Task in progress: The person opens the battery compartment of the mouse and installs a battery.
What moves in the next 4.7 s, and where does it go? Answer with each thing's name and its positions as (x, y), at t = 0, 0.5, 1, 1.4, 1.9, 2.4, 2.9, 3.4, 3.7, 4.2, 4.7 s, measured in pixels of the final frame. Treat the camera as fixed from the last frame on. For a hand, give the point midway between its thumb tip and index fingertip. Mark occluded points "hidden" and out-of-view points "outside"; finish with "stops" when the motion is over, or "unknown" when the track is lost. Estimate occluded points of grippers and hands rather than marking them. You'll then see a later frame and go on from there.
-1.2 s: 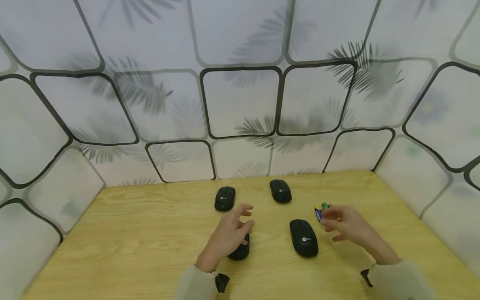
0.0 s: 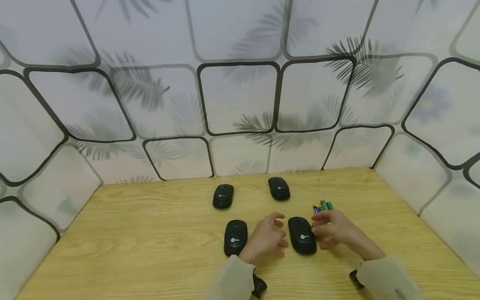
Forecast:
black wireless mouse: (302, 235) (302, 236) (293, 230) (284, 228) (269, 227) (264, 227) (263, 230) (262, 229) (261, 228) (258, 221) (258, 227)
left hand: (286, 225) (291, 227) (285, 224) (274, 222) (259, 221) (254, 222) (253, 226) (248, 226) (252, 228) (254, 225) (252, 217)
right hand: (312, 224) (309, 225) (301, 223) (290, 220) (276, 218) (271, 220) (269, 219) (269, 219) (268, 218) (263, 222) (264, 217)

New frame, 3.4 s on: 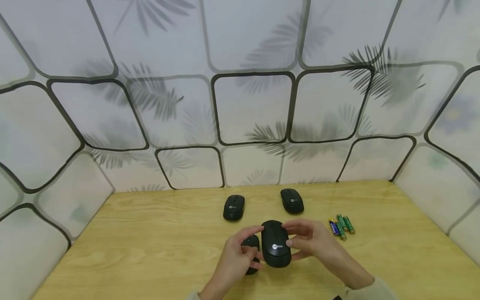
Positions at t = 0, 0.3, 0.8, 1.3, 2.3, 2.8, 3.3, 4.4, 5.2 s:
black wireless mouse: (276, 243) (274, 243) (272, 234) (272, 241) (278, 250) (280, 254) (279, 255) (272, 249) (272, 250)
black battery cover: hidden hidden hidden hidden hidden (280, 224) (293, 213) (301, 228) (304, 232)
left hand: (261, 240) (265, 242) (268, 239) (266, 230) (274, 239) (276, 243) (275, 242) (268, 236) (268, 236)
right hand: (283, 232) (282, 232) (277, 236) (277, 230) (275, 230) (278, 227) (291, 214) (303, 226) (311, 226)

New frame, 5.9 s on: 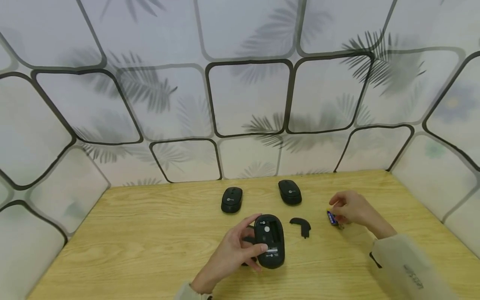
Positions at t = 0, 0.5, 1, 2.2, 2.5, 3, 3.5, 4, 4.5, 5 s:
green AA battery: (347, 214) (347, 214) (347, 214) (349, 215) (349, 210) (342, 209) (333, 208) (322, 212) (311, 214) (302, 217)
right hand: (330, 207) (344, 201) (347, 203) (347, 212) (347, 205) (342, 203) (330, 204) (320, 206) (309, 208) (301, 210)

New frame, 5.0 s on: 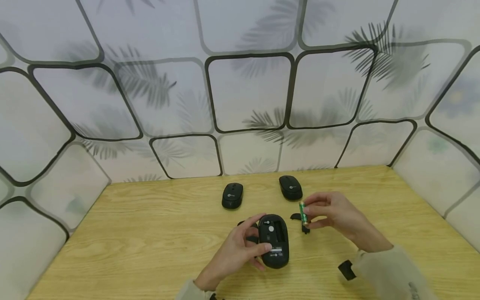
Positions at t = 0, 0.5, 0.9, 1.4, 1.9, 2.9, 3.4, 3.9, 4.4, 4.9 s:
black wireless mouse: (274, 241) (274, 241) (275, 242) (275, 242) (275, 243) (273, 240) (273, 239) (274, 241) (274, 241) (281, 234)
green AA battery: (303, 213) (297, 215) (293, 216) (292, 218) (285, 223) (278, 229) (278, 230) (279, 232) (279, 232) (287, 226)
right hand: (302, 207) (296, 209) (292, 209) (288, 210) (284, 213) (274, 219) (271, 220) (272, 223) (272, 224) (280, 218)

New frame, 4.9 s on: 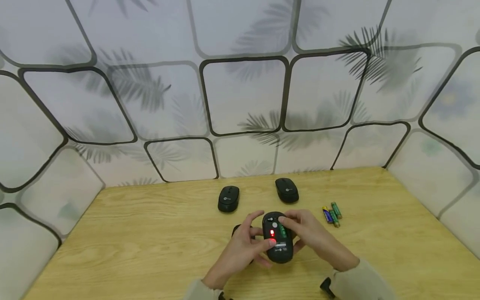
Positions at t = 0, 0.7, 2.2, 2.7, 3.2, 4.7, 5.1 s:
black wireless mouse: (277, 238) (286, 229) (292, 236) stops
green AA battery: (283, 229) (288, 220) (294, 227) stops
left hand: (270, 224) (276, 220) (279, 226) (277, 206) (270, 196) (279, 186) (278, 185)
right hand: (276, 221) (286, 213) (299, 218) (304, 200) (302, 191) (290, 182) (288, 182)

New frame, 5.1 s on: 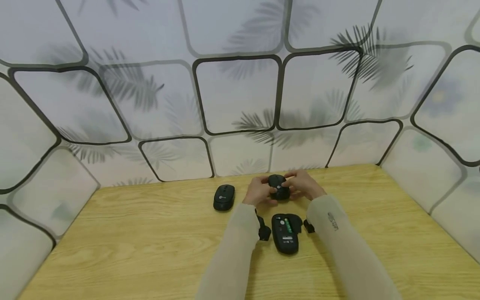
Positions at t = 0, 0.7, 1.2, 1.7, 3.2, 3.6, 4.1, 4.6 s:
black wireless mouse: (278, 187) (274, 184) (269, 188) (267, 191) (262, 217) (262, 225) (262, 235) (261, 239)
left hand: (273, 183) (267, 180) (262, 182) (259, 186) (252, 212) (253, 219) (253, 230) (252, 233)
right hand: (283, 180) (278, 177) (275, 180) (273, 184) (269, 207) (270, 215) (270, 226) (270, 228)

